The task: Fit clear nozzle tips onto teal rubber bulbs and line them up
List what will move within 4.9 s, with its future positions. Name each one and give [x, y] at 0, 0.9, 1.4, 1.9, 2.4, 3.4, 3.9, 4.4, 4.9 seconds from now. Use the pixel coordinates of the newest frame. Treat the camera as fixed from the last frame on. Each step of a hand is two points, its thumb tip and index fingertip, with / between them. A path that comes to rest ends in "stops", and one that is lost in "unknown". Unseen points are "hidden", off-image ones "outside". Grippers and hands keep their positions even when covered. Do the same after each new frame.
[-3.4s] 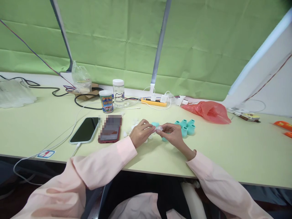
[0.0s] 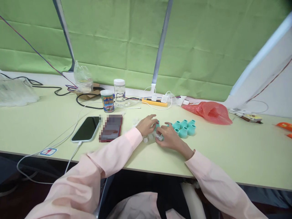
clear plastic nozzle: [159, 137] [155, 134] [155, 132] [157, 132] stops
left hand: [155, 125]/[158, 124] [141, 127]/[141, 126] [148, 127]/[150, 128] [154, 130]/[154, 129] [153, 131]/[153, 130] [157, 133]/[158, 128] [156, 132]/[158, 126] [155, 133]/[155, 130] [156, 133]/[157, 128]
right hand: [157, 137]/[157, 135] [152, 136]/[151, 133] [156, 134]/[152, 131] [156, 134]/[155, 131] [156, 134]/[155, 131] [156, 131]/[159, 131] stops

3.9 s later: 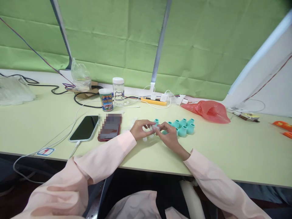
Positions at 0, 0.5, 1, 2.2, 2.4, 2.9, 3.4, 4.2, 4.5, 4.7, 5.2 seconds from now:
teal rubber bulb: [176, 131] [176, 131] [176, 131] [176, 131] [176, 131] [174, 132] [174, 123] [167, 131] [165, 133] stops
left hand: [155, 131]/[157, 125] [154, 132]/[154, 129] [155, 132]/[156, 127] [154, 131]/[147, 129] [154, 129]/[146, 128] [154, 129]/[155, 126] [153, 128]/[154, 126] [156, 128]/[155, 126] [156, 129]/[154, 127] [155, 128]/[153, 127] [156, 131]/[155, 129]
right hand: [155, 129]/[158, 129] [154, 130]/[158, 131] [155, 131]/[158, 131] [160, 132]/[161, 126] [174, 123]/[175, 120] [174, 134]/[176, 132] [177, 124]/[180, 121] [163, 131]/[161, 128] [162, 132]/[160, 130] stops

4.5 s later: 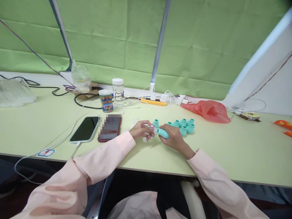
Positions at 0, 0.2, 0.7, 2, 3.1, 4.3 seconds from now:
teal rubber bulb: [163, 133] [163, 133] [163, 134] [165, 134] [168, 130] [166, 132]
clear plastic nozzle: [155, 130] [155, 130] [156, 131] [155, 132] [160, 125] [157, 128]
left hand: [155, 129]/[153, 128] [154, 128]/[152, 127] [155, 131]/[154, 130] [159, 137]/[157, 134] [148, 141]/[145, 138] [153, 125]/[152, 123]

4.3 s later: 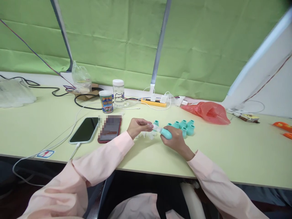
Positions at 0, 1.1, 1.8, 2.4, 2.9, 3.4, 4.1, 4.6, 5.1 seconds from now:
teal rubber bulb: [167, 134] [166, 134] [203, 111] [201, 126] [204, 125] stops
clear plastic nozzle: [157, 129] [158, 131] [200, 104] [205, 120] [208, 119] stops
small white nozzle tip: [152, 127] [154, 128] [199, 98] [208, 116] [211, 115] stops
left hand: [153, 127]/[152, 124] [152, 128]/[151, 127] [151, 131]/[152, 127] [147, 135]/[147, 132] [145, 134]/[148, 130] [145, 130]/[147, 128] [147, 133]/[149, 133] [154, 129]/[153, 125] [154, 129]/[154, 125]
right hand: [164, 134]/[163, 131] [162, 135]/[162, 131] [198, 111]/[201, 107] [200, 123]/[203, 122] [196, 117]/[205, 112] [152, 141]/[148, 134] [154, 139]/[150, 136] [160, 130]/[159, 123] [158, 133]/[159, 125]

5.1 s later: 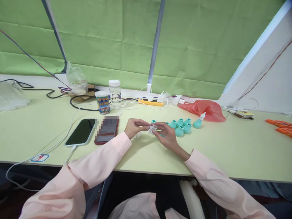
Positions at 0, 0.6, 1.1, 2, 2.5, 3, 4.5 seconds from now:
left hand: [150, 129]/[149, 125] [152, 133]/[154, 119] [151, 134]/[153, 117] [152, 130]/[152, 119] [152, 128]/[151, 122] [151, 128]/[152, 125] [152, 131]/[156, 127]
right hand: [154, 133]/[154, 125] [156, 130]/[157, 124] [156, 130]/[158, 122] [156, 130]/[156, 122] [155, 131]/[155, 124] [155, 131]/[155, 124] [157, 128]/[155, 125]

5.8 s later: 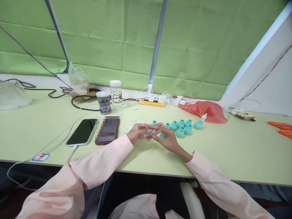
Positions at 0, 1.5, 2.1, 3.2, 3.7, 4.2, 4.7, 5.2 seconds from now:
teal rubber bulb: hidden [163, 136] [163, 136] [147, 133] stops
clear plastic nozzle: [152, 133] [167, 128] [164, 128] [156, 129] stops
left hand: [153, 132]/[155, 130] [152, 130]/[153, 126] [152, 131]/[153, 128] [155, 136]/[153, 131] stops
right hand: [153, 138]/[155, 137] [169, 125]/[168, 127] [167, 128]/[166, 131] [160, 131]/[157, 130] [160, 134]/[158, 128] [158, 134]/[156, 130] stops

